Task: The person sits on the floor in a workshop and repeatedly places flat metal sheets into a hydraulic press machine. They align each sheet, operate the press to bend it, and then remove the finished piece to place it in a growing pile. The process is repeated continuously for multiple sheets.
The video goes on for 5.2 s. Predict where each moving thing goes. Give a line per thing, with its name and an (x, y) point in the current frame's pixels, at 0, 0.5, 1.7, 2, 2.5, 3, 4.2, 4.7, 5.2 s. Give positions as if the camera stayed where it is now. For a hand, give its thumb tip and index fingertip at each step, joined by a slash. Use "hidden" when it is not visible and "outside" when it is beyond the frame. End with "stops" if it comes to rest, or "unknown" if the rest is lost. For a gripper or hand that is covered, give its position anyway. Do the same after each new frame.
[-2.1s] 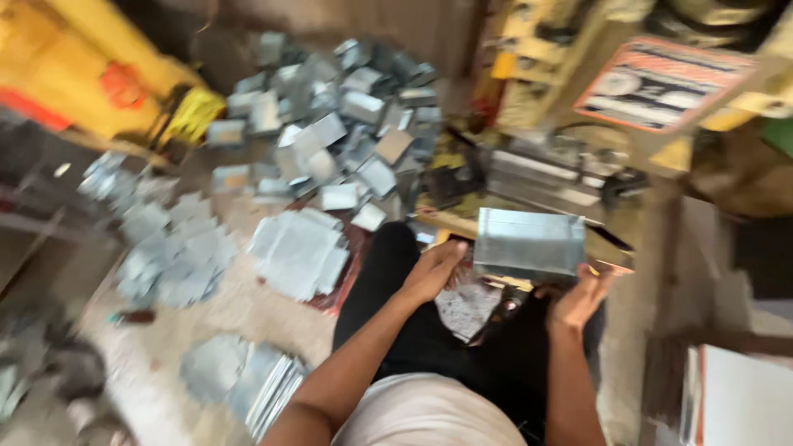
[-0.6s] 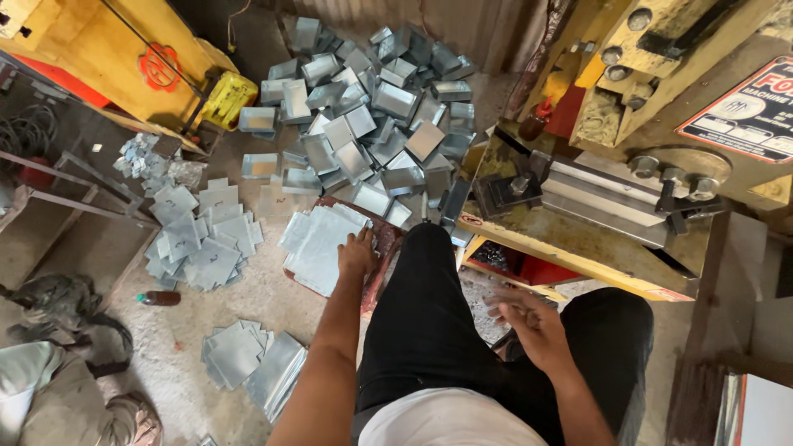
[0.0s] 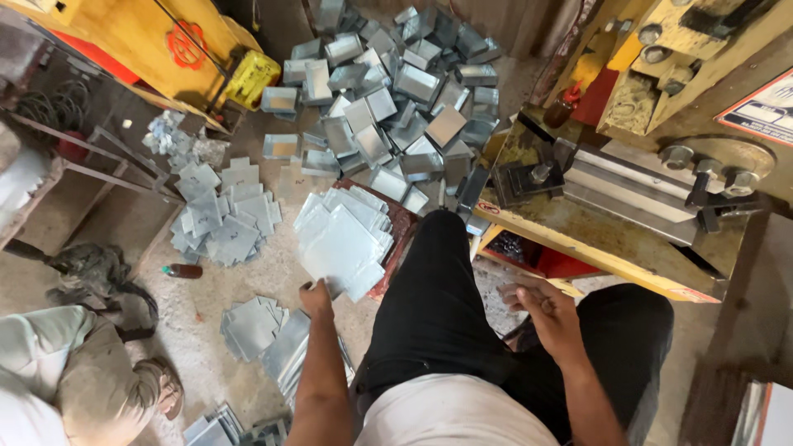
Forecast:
notched galvanized metal sheet: (342, 250) (343, 235) (623, 272) (624, 264) (628, 261) (633, 247) (658, 267) (622, 240) (630, 235)
left hand: (323, 266)/(309, 274) (325, 248)/(313, 258) (559, 253)/(561, 243) (546, 267)/(552, 267) (544, 267)/(551, 271) (548, 252)/(560, 251) (584, 288)/(598, 260) (545, 253)/(551, 246) (543, 233)/(554, 244)
right hand: (522, 292)/(511, 281) (539, 295)/(529, 285) (661, 339)/(647, 308) (661, 321)/(645, 303) (666, 313)/(684, 292) (675, 306)/(685, 283) (603, 376)/(597, 333) (665, 313)/(681, 292) (696, 308)/(678, 290)

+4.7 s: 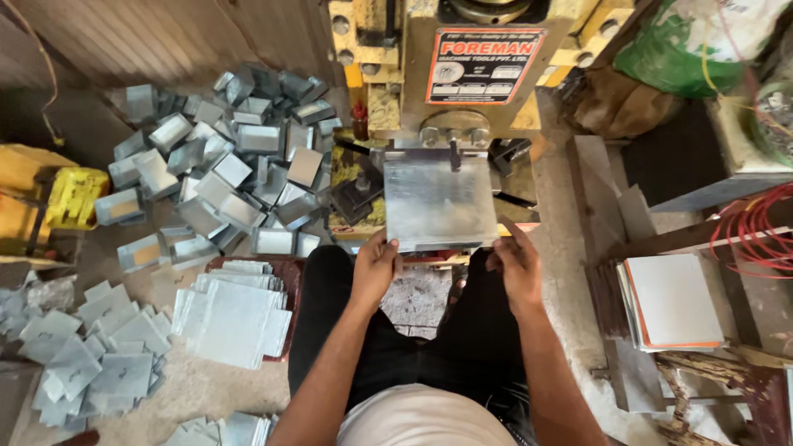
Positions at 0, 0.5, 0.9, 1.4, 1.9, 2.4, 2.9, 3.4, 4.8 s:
notched galvanized metal sheet: (439, 202) (440, 196) (450, 178) (464, 194) (439, 195) (440, 196) (442, 181) (460, 226) (440, 179)
left hand: (395, 239)/(400, 231) (385, 224)/(400, 228) (367, 217)/(396, 227) (416, 239)/(427, 243) (397, 238)/(398, 228) (428, 285)/(437, 282) (445, 194)/(450, 220) (374, 203)/(410, 210) (396, 215)/(384, 195)
right hand: (498, 242)/(502, 220) (514, 228)/(500, 220) (538, 203)/(513, 196) (478, 235)/(481, 220) (450, 236)/(439, 244) (454, 236)/(449, 241) (481, 233)/(461, 238) (526, 219)/(521, 195) (466, 213)/(489, 187)

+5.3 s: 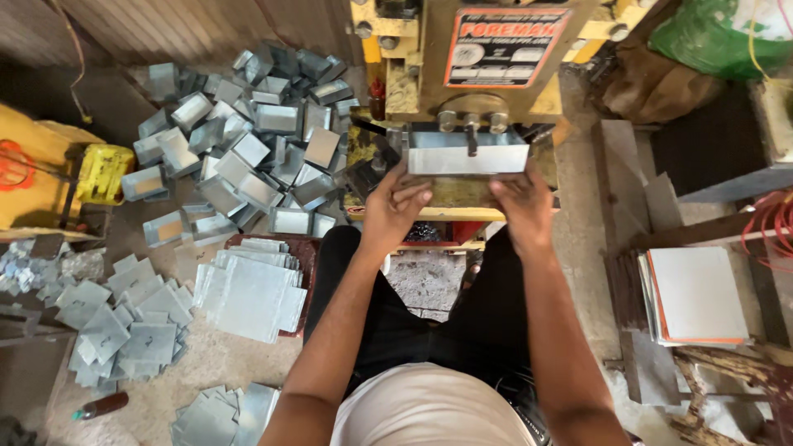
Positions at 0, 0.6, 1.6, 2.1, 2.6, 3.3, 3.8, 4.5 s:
notched galvanized metal sheet: (467, 152) (408, 212) (259, 188) stops
notched galvanized metal sheet: (249, 297) (249, 297) (227, 284) (231, 283) (212, 290) (423, 224) (460, 201) (459, 195)
left hand: (428, 193)/(409, 160) (372, 245)/(374, 236) (238, 309)/(221, 327) (230, 316)/(232, 320) (196, 321)/(183, 327) (359, 244)/(352, 239) (410, 234)/(406, 228) (405, 224)/(404, 229)
right hand: (493, 181)/(510, 157) (441, 249)/(443, 213) (410, 260)/(403, 253) (413, 263)/(406, 260) (418, 263)/(409, 259) (448, 287)/(448, 255) (495, 238)/(499, 215) (499, 228)/(516, 197)

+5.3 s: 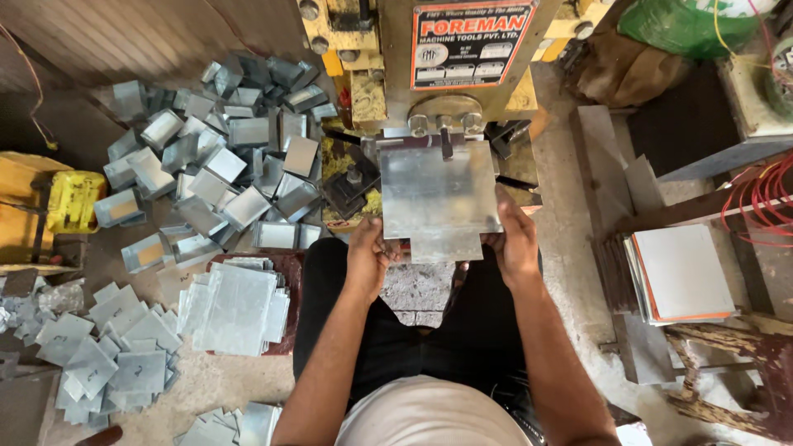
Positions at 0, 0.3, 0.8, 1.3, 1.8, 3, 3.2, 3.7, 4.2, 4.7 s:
notched galvanized metal sheet: (439, 195) (440, 194) (443, 181) (442, 203) (446, 191) (445, 173) (467, 190) (438, 177) (443, 158) (462, 219)
left hand: (377, 220)/(385, 226) (366, 216)/(390, 223) (365, 215)/(397, 214) (423, 236)/(421, 213) (400, 229)/(404, 230) (384, 210)/(417, 215) (411, 224)/(421, 216) (400, 214)/(399, 199) (450, 221)/(452, 221) (405, 214)/(415, 214)
right hand: (502, 207)/(496, 190) (523, 202)/(496, 189) (500, 174)/(493, 177) (479, 330)/(454, 314) (499, 229)/(504, 203) (501, 174)/(497, 179) (493, 217)/(502, 192) (459, 221)/(451, 226) (473, 228)/(458, 233) (546, 210)/(502, 202)

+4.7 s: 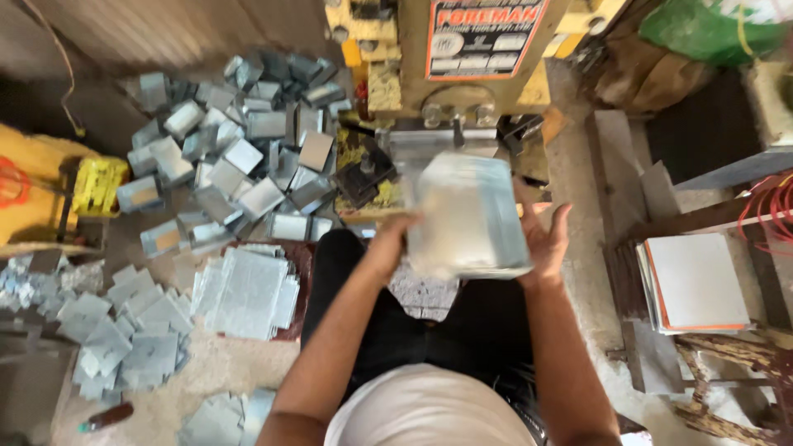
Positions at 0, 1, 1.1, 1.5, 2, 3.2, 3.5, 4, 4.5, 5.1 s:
notched galvanized metal sheet: (468, 217) (446, 166) (447, 169) (455, 168) (424, 227) (114, 207) stops
notched galvanized metal sheet: (248, 292) (248, 292) (248, 292) (248, 292) (248, 292) (231, 299) (211, 276) (412, 235) (442, 204) (445, 194)
left hand: (412, 211)/(422, 211) (409, 204)/(385, 187) (410, 200)/(383, 187) (427, 207)/(398, 167) (390, 249)/(386, 248) (223, 327)/(232, 333) (201, 294)/(205, 290) (369, 242)/(379, 231) (402, 227)/(405, 220) (383, 202)/(404, 211)
right hand: (553, 210)/(509, 201) (469, 201)/(496, 173) (469, 199)/(496, 173) (473, 196)/(499, 162) (458, 236)/(478, 215) (390, 284)/(380, 274) (399, 285)/(389, 274) (476, 258)/(465, 240) (501, 227)/(495, 208) (518, 208)/(507, 190)

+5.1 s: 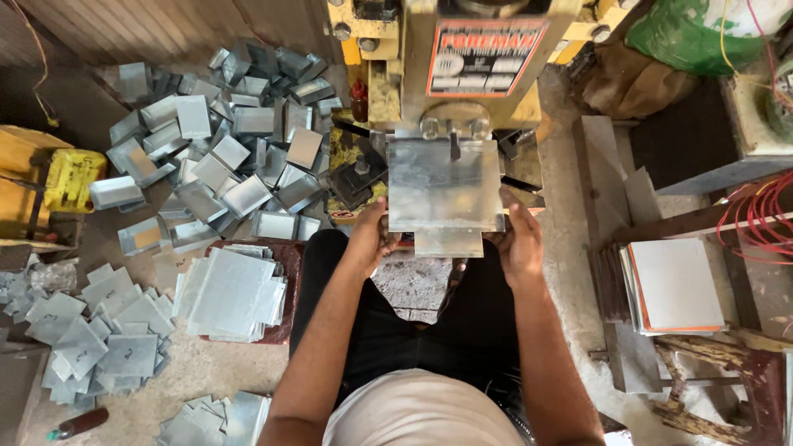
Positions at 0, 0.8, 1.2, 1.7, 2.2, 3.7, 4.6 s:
notched galvanized metal sheet: (444, 191) (452, 195) (444, 190) (443, 183) (454, 163) (447, 163) (448, 164)
left hand: (380, 197)/(400, 207) (432, 239)/(434, 215) (402, 211)/(402, 208) (396, 219)/(407, 216) (364, 201)/(400, 197) (445, 178)/(452, 204) (411, 203)/(391, 170)
right hand: (513, 207)/(503, 189) (469, 299)/(450, 279) (497, 234)/(504, 206) (504, 219)/(501, 199) (544, 174)/(505, 177) (497, 217)/(464, 219) (467, 204)/(499, 173)

